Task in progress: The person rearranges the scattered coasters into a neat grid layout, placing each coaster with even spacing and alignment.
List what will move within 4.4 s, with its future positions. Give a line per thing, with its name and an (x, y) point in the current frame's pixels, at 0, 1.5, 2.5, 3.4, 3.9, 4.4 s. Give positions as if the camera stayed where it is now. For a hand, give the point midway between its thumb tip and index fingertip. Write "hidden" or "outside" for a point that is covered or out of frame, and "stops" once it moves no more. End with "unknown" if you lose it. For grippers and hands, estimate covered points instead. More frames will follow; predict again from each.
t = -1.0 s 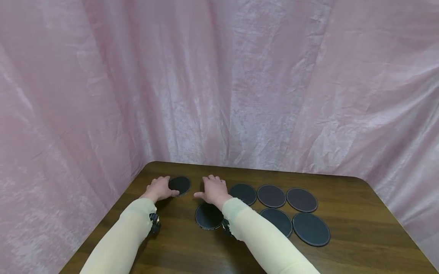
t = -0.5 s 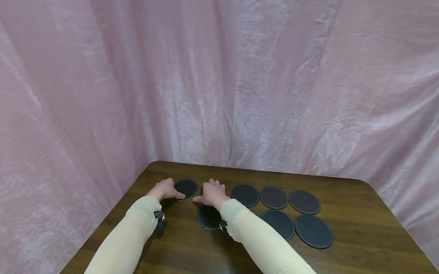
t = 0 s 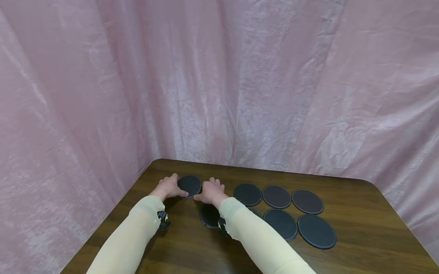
round black coaster: (189, 186) (213, 179) (222, 185) stops
left hand: (182, 186) (203, 180) (211, 184) (211, 188) stops
right hand: (197, 194) (219, 181) (229, 188) stops

